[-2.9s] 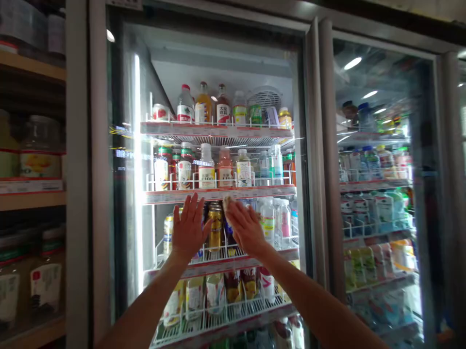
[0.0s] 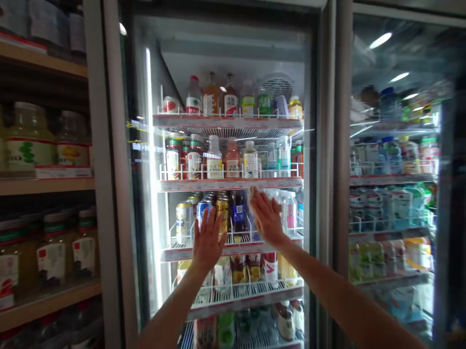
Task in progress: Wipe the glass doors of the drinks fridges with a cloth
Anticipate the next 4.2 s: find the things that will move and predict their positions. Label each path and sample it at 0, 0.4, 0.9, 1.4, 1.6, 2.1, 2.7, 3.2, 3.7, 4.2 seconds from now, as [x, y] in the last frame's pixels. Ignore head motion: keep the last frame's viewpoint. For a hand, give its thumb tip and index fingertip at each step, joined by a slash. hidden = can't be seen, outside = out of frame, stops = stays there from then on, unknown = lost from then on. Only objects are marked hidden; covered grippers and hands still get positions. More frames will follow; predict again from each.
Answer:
small beige cloth: [256, 199] [281, 187] [278, 208] [249, 217] [295, 197] [263, 198] [264, 189] [296, 179] [286, 173] [248, 189]
right hand: [257, 217]/[249, 204] [275, 207]/[271, 191] [278, 221]/[275, 205] [257, 230]/[250, 216] [279, 213]/[287, 198] [263, 214]/[261, 198] [260, 204]/[258, 188] [279, 193]/[287, 176] [270, 190]/[275, 171] [249, 205]/[245, 188]

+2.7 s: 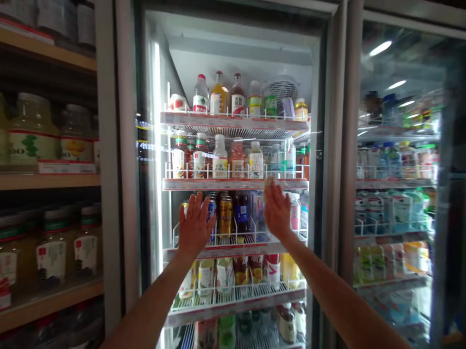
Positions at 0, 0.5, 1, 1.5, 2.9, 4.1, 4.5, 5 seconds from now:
small beige cloth: [272, 189] [305, 180] [295, 174] [256, 189] [232, 186] [169, 195] [153, 241] [211, 232]
right hand: [267, 204]/[267, 188] [287, 194]/[296, 177] [278, 190]/[284, 172] [256, 205]/[253, 188] [237, 201]/[226, 185] [180, 206]/[160, 197] [167, 256]/[140, 253] [210, 244]/[196, 229]

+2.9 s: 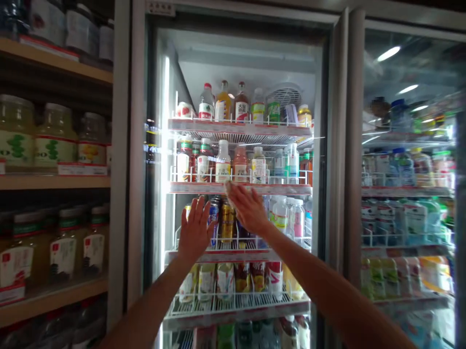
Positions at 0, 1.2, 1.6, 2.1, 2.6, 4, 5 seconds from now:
small beige cloth: [234, 191] [173, 199] [156, 242] [212, 236] [251, 216] [271, 175] [237, 142]
left hand: [213, 221]/[210, 202] [165, 254]/[166, 235] [125, 270]/[123, 246] [197, 263]/[198, 242] [265, 222]/[246, 205] [273, 185]/[267, 169] [257, 153]/[251, 134]
right hand: [238, 205]/[228, 190] [183, 209]/[164, 200] [169, 258]/[143, 254] [211, 249]/[198, 233] [267, 230]/[259, 210] [301, 187]/[308, 168] [309, 179]/[320, 160]

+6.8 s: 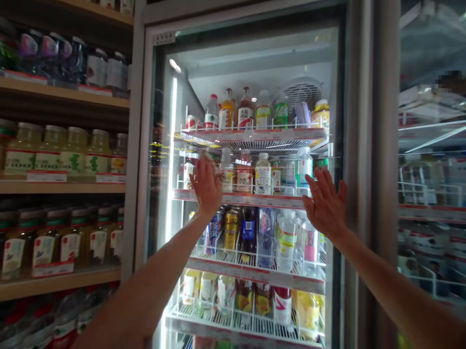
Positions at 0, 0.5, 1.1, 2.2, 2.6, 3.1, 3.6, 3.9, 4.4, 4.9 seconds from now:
small beige cloth: [207, 166] [250, 182] [242, 163] [212, 156] [177, 169] [196, 180] [212, 212] [208, 210] [228, 248] [208, 256]
left hand: [217, 178]/[211, 162] [243, 192]/[247, 177] [241, 176]/[243, 160] [225, 172]/[224, 154] [197, 182]/[188, 163] [202, 200]/[198, 182] [209, 225]/[212, 209] [211, 224]/[208, 208] [221, 256]/[227, 245] [203, 270]/[207, 259]
right hand: [302, 195]/[306, 174] [304, 196]/[307, 175] [291, 184]/[295, 165] [287, 182]/[291, 162] [260, 180]/[261, 163] [263, 181]/[262, 166] [251, 207]/[246, 190] [256, 219]/[249, 202] stops

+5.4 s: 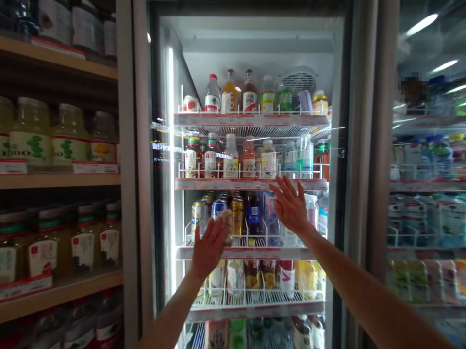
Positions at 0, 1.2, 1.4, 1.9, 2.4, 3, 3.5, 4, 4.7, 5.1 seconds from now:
small beige cloth: [224, 223] [206, 184] [228, 189] [231, 190] [206, 166] [229, 162] [241, 161] [265, 165] [295, 170] [285, 214]
left hand: [224, 237]/[228, 224] [219, 202]/[215, 186] [228, 203]/[228, 186] [226, 203]/[231, 188] [214, 182]/[211, 165] [232, 177]/[227, 159] [235, 208]/[225, 175] [231, 213]/[225, 182] [237, 216]/[222, 190] [234, 217]/[222, 191]
right hand: [275, 198]/[269, 184] [277, 199]/[273, 182] [278, 199]/[274, 182] [279, 199]/[273, 182] [279, 198]/[274, 182] [280, 198]/[276, 180] [220, 176]/[227, 160] unknown

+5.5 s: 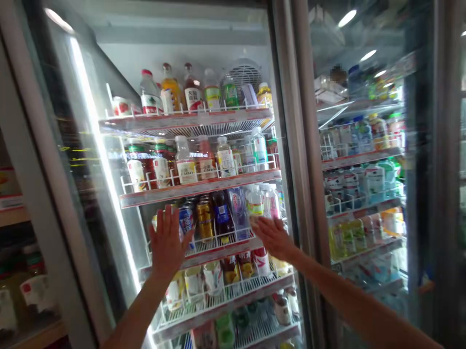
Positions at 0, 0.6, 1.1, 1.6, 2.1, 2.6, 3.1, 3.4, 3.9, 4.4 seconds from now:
small beige cloth: [259, 225] [264, 200] [283, 161] [250, 161] [258, 142] [269, 113] [219, 106] [230, 99] [169, 104] [96, 145]
left hand: [192, 229]/[175, 210] [190, 229]/[175, 210] [189, 225]/[175, 205] [185, 194]/[164, 174] [176, 177]/[157, 156] [175, 178]/[157, 156] [146, 165]/[131, 147] [145, 166]/[130, 148] [124, 181]/[110, 163] unknown
right hand: [264, 233]/[252, 224] [259, 217]/[255, 202] [261, 186]/[264, 166] [253, 172]/[255, 151] [249, 154]/[251, 136] [249, 130]/[254, 112] [217, 123]/[216, 104] [214, 120]/[213, 99] [170, 127]/[164, 105] [115, 161]/[90, 144]

